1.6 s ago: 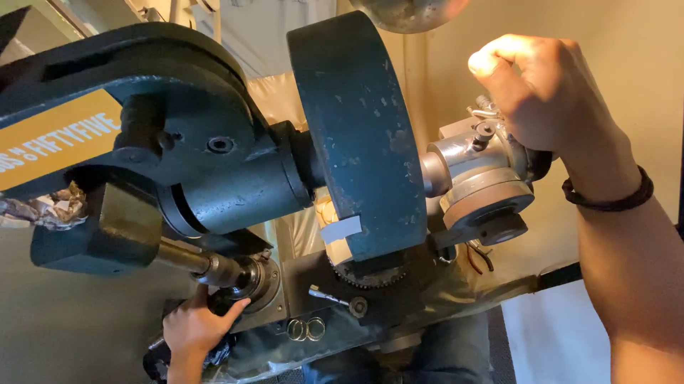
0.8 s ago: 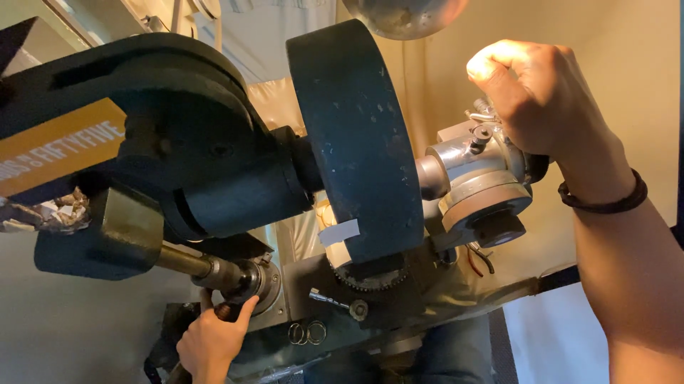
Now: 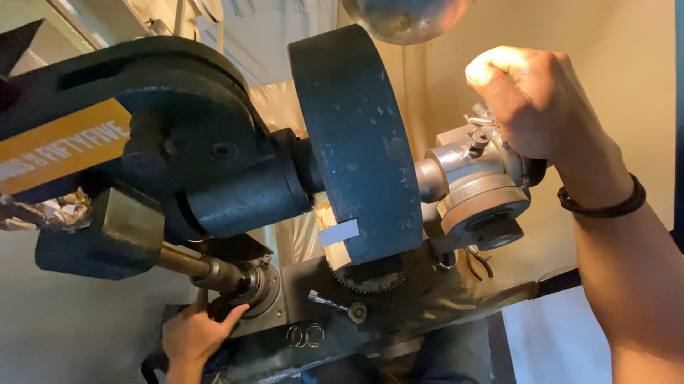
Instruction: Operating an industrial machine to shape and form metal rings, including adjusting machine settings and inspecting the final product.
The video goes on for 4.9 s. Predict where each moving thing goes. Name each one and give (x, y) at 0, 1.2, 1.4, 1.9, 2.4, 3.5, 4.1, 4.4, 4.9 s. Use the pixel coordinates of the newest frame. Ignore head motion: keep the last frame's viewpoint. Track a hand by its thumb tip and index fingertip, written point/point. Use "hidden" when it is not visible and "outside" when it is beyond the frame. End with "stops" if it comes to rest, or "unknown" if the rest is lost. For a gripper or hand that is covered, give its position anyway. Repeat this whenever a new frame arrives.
dark metal feed lever: (180, 329) (175, 317) (175, 318) (176, 318) (176, 317) (178, 321) (177, 320) (179, 329) (183, 344)
left hand: (244, 308)/(209, 287) (202, 281)/(198, 291) (201, 284)/(198, 288) (203, 281)/(196, 298) (202, 282)/(197, 294) (236, 306)/(210, 296) (239, 310)/(214, 292) (242, 308)/(210, 296) (248, 307)/(211, 309)
right hand: (482, 71)/(520, 94) (482, 70)/(515, 91) (482, 69)/(517, 91) (487, 71)/(529, 93) (491, 75)/(524, 94) (511, 177)/(503, 189) (544, 159)/(528, 167) (512, 87)/(498, 62) (471, 61)/(479, 104)

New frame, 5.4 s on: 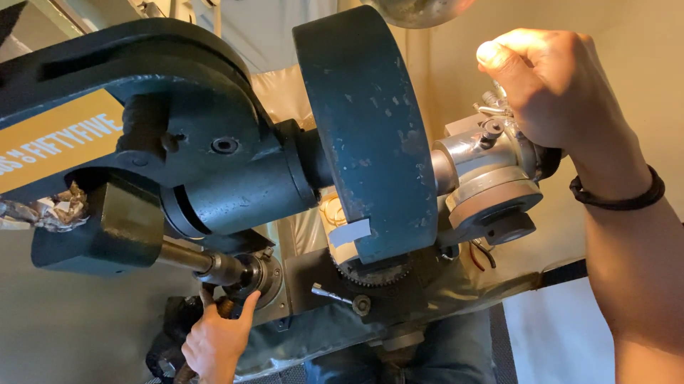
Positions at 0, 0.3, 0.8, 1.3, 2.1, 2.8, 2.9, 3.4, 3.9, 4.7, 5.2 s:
dark metal feed lever: (201, 343) (193, 339) (196, 340) (203, 340) (207, 339) (206, 339) (207, 339) (186, 318) (186, 330) (185, 329) (205, 337)
silver indexing lever: (508, 78) (506, 79) (508, 79) (508, 79) (508, 79) (509, 78) (509, 77) (523, 76) (510, 77) (524, 77) (511, 78)
left hand: (257, 297)/(224, 327) (254, 299)/(219, 332) (255, 299)/(218, 316) (257, 298)/(214, 301) (257, 296)/(213, 307) (256, 296)/(225, 330) (257, 296)/(225, 330) (246, 299)/(212, 284) (249, 300)/(215, 323) (248, 301)/(211, 316) (257, 293)/(216, 307)
right hand: (491, 52)/(542, 82) (492, 57)/(543, 78) (497, 57)/(515, 91) (495, 58)/(530, 84) (495, 57)/(528, 87) (499, 57)/(529, 86) (497, 58)/(533, 82) (508, 52)/(551, 78) (499, 59)/(515, 91) (515, 49)/(550, 90) (501, 54)/(542, 79)

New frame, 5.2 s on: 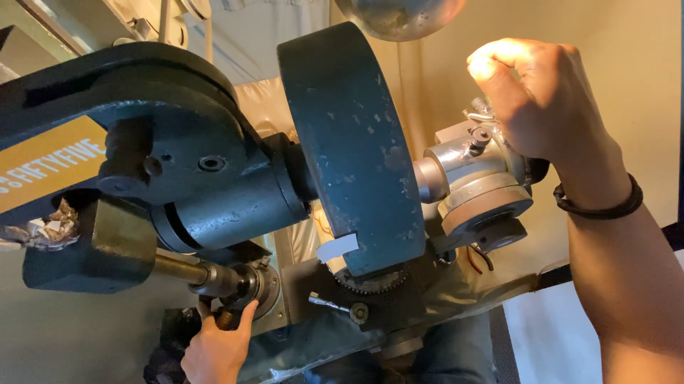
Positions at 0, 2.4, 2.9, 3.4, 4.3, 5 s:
dark metal feed lever: (203, 350) (184, 325) stops
silver indexing lever: (498, 85) (514, 114) stops
right hand: (487, 63)/(527, 87) outside unknown

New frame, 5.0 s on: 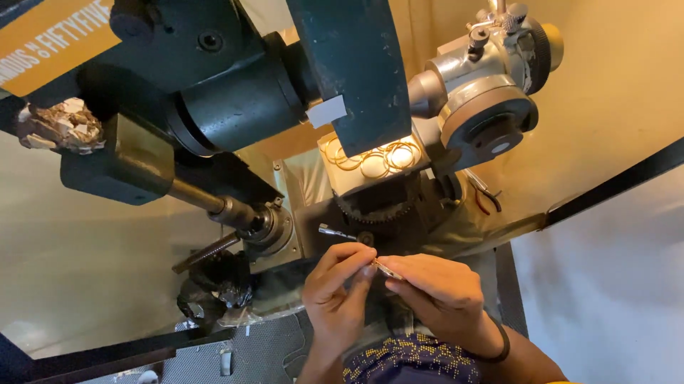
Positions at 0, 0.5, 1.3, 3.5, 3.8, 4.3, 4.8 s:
dark metal feed lever: (206, 253) (206, 253) (206, 253) (206, 253) (207, 253) (205, 260) (207, 275)
silver indexing lever: (500, 6) (500, 6) (500, 6) outside outside stops
left hand: (372, 265)/(375, 253) (377, 263)/(380, 252) (368, 264)/(375, 260) (208, 296)/(205, 285) (269, 246)/(241, 236) (260, 248)/(236, 238) (264, 246)/(228, 234)
right hand: (389, 283)/(388, 266) (389, 290)/(391, 271) (385, 306)/(384, 282) outside outside (527, 114)/(527, 128) outside

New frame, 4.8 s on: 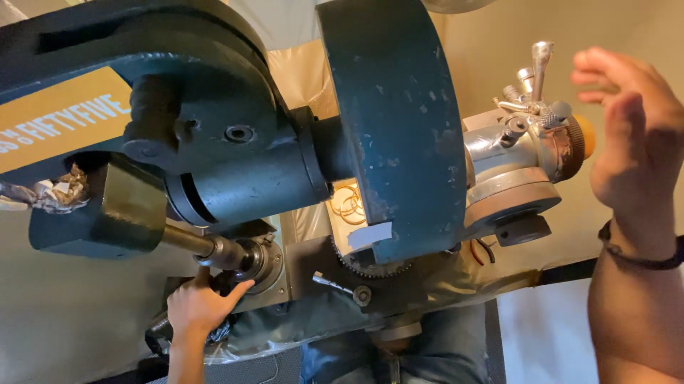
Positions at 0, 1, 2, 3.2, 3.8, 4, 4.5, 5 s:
dark metal feed lever: (182, 311) (185, 305) (201, 325) (204, 323) (190, 315) (199, 325) stops
left hand: (249, 283)/(210, 265) (249, 283)/(212, 272) (257, 276)/(220, 287) (258, 277)/(210, 288) (253, 280)/(222, 310) (256, 277)/(204, 276) (256, 279)/(212, 293) (255, 276)/(218, 293)
right hand: (625, 100)/(587, 58) (534, 41)/(512, 69) (530, 39)/(508, 59) (532, 45)/(515, 62) stops

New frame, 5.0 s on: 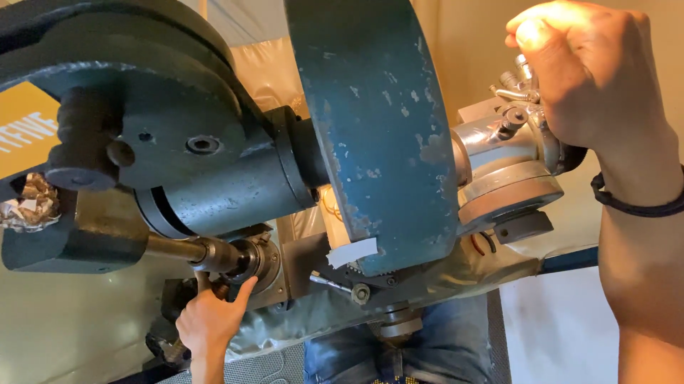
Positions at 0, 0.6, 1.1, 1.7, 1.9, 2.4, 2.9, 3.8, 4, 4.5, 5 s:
left hand: (252, 278)/(216, 297) (249, 284)/(210, 289) (250, 281)/(204, 273) (254, 278)/(196, 271) (251, 281)/(215, 302) (253, 278)/(206, 289) (253, 276)/(197, 276) (251, 277)/(216, 305) (250, 280)/(215, 306) (252, 276)/(193, 267) (251, 281)/(205, 279)
right hand: (534, 33)/(515, 49) (546, 24)/(526, 58) (529, 35)/(518, 43) (532, 35)/(514, 53) (531, 34)/(520, 53) (527, 35)/(516, 51) (527, 37)/(518, 51) (533, 33)/(532, 65) (546, 28)/(558, 78) (537, 33)/(517, 50) (550, 32)/(535, 60)

